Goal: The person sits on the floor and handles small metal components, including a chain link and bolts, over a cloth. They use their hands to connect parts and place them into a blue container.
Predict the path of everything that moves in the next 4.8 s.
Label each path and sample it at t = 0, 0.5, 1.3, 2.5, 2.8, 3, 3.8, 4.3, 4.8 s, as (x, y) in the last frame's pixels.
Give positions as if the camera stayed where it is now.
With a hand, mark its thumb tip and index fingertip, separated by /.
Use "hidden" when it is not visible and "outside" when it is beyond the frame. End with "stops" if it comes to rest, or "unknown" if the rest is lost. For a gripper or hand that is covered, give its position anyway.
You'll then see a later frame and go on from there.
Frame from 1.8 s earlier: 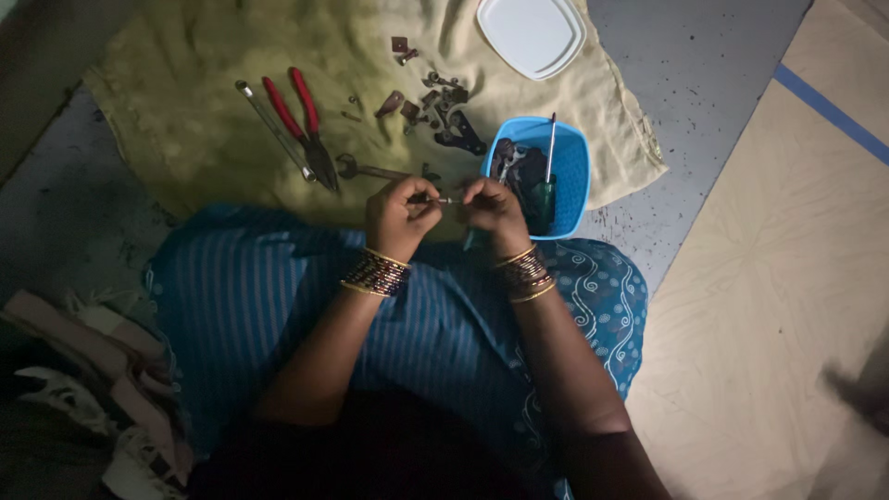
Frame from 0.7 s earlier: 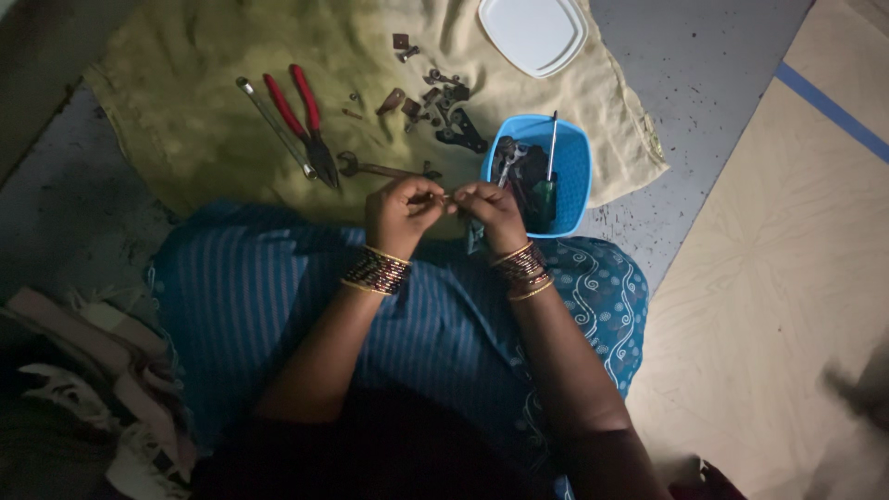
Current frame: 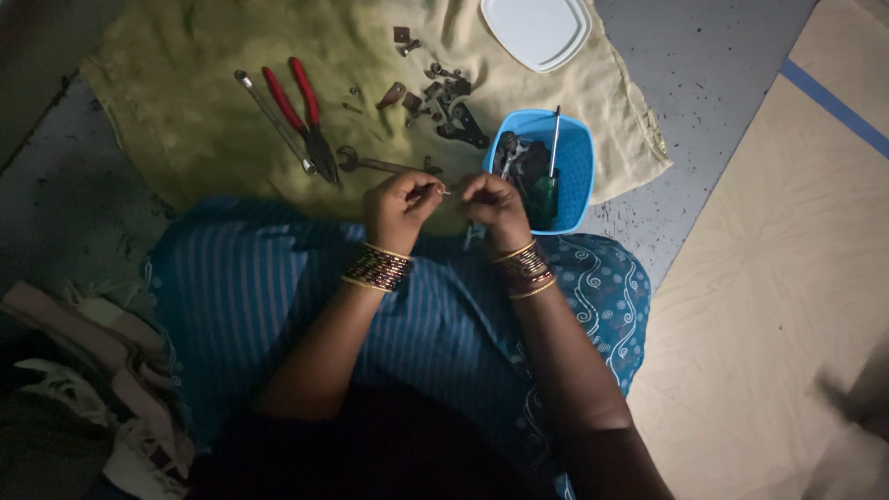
right hand: (464, 207)/(465, 196) (470, 203)/(466, 181) (474, 192)/(460, 188) (464, 205)/(462, 195) (460, 191)/(454, 200) (475, 191)/(461, 183) (462, 192)/(455, 197) (456, 207)/(461, 206) (455, 191)/(446, 208)

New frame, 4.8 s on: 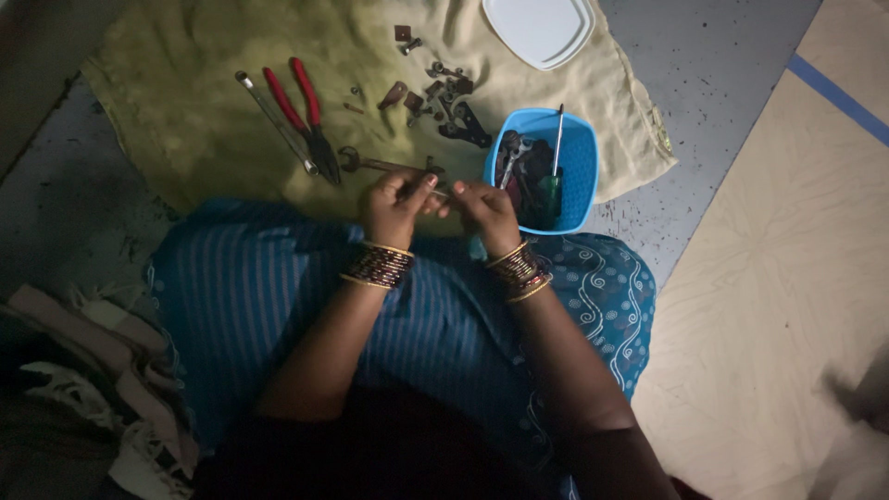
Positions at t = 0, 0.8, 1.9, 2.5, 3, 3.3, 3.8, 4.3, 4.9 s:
thin silver bolt: (440, 193) (452, 195) (447, 201) (444, 200) (418, 174) (436, 181) (455, 193) (445, 198) (434, 204)
small teal metal bracket: (475, 247) (477, 246) (480, 251) (482, 252) (482, 233) (481, 221) (473, 198) (461, 188) (489, 181)
left hand: (435, 177)/(434, 182) (445, 190)/(440, 183) (435, 189)/(428, 215) (436, 187)/(430, 217) (411, 182)/(424, 190) (430, 190)/(435, 207) (450, 196)/(458, 200) (479, 220)/(462, 214) (424, 173)/(419, 179)
right hand: (457, 188)/(448, 205) (467, 198)/(466, 201) (457, 212)/(455, 198) (466, 199)/(456, 205) (452, 219)/(445, 205) (494, 189)/(483, 174) (459, 200)/(461, 188) (468, 196)/(468, 186) (491, 184)/(493, 170)

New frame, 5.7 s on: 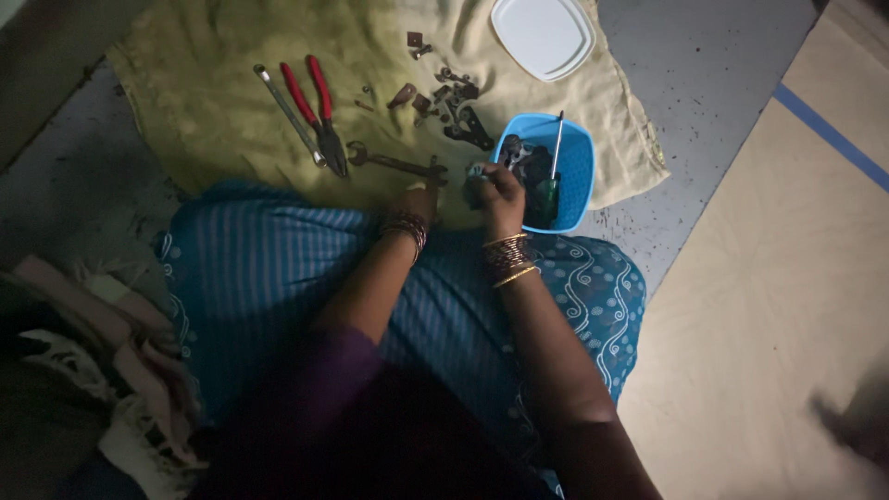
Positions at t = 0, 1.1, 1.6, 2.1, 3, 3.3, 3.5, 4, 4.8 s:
thin silver bolt: hidden (442, 173) (473, 192) (477, 196) (470, 202) (474, 205) (469, 194) (471, 188) (471, 196)
left hand: (437, 205)/(431, 165) (446, 187)/(437, 159) (477, 206)/(462, 165) (475, 205)/(468, 171) (468, 207)/(455, 164) (477, 219)/(465, 176) (478, 212)/(462, 169) (476, 199)/(461, 164) (471, 195)/(449, 162)
right hand: (480, 180)/(480, 169) (484, 178)/(476, 175) (478, 183)/(480, 177) (483, 183)/(484, 177) (481, 199)/(478, 192) (482, 189)/(481, 182) (479, 192)/(480, 183) (480, 179)/(477, 172) (486, 190)/(484, 183)

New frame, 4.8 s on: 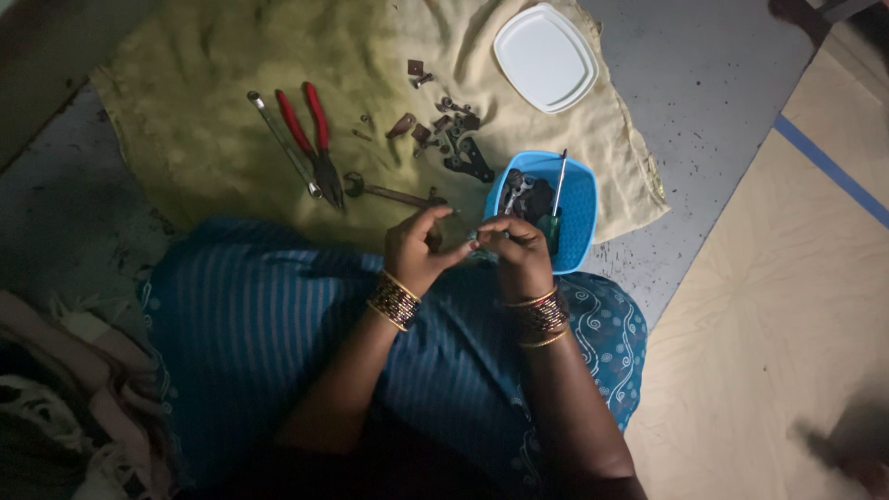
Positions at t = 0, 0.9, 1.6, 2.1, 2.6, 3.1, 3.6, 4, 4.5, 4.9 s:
left hand: (474, 243)/(450, 208) (486, 263)/(468, 221) (487, 255)/(471, 211) (488, 262)/(466, 220) (484, 270)/(470, 229) (483, 263)/(468, 223) (479, 257)/(465, 222) (491, 270)/(475, 228) (488, 272)/(476, 222) (486, 263)/(471, 213)

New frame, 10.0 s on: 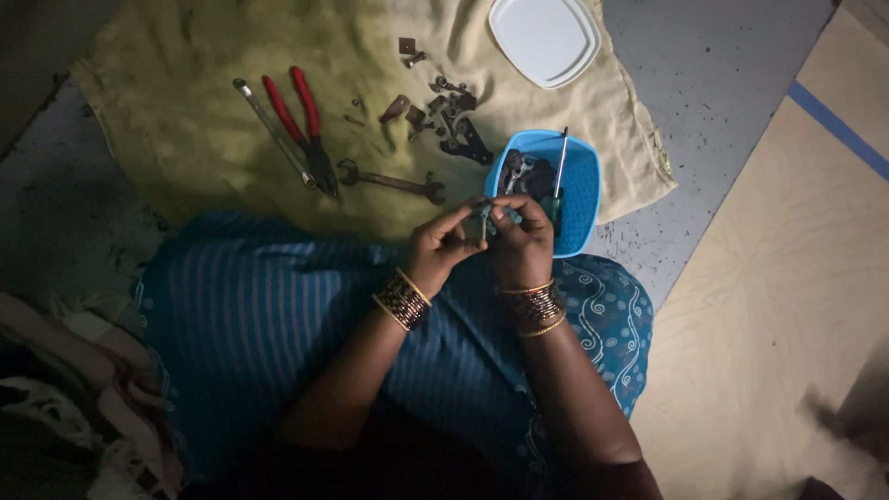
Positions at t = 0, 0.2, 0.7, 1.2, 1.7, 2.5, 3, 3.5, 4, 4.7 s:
thin silver bolt: (483, 228) (470, 226) (479, 228) (481, 230) (477, 227) (470, 221) (462, 223) (461, 220) hidden hidden
small teal metal bracket: (493, 217) (477, 226) (487, 215) (488, 216) (481, 224) (470, 212) (476, 225) (475, 223) (481, 227) hidden
left hand: (488, 246)/(479, 200) (468, 229)/(456, 184) (481, 241)/(468, 201) (481, 249)/(467, 204) (468, 255)/(462, 199) (483, 230)/(460, 192) (466, 233)/(450, 194) (464, 229)/(446, 192) (416, 190)/(436, 180) (431, 203)/(442, 192)
right hand: (495, 211)/(497, 204) (475, 221)/(477, 216) (487, 212)/(488, 205) (486, 211)/(489, 204) (471, 228)/(476, 216) (479, 207)/(478, 202) (474, 225)/(474, 216) (472, 224)/(473, 215) (494, 207)/(489, 206) (430, 229)/(432, 211)

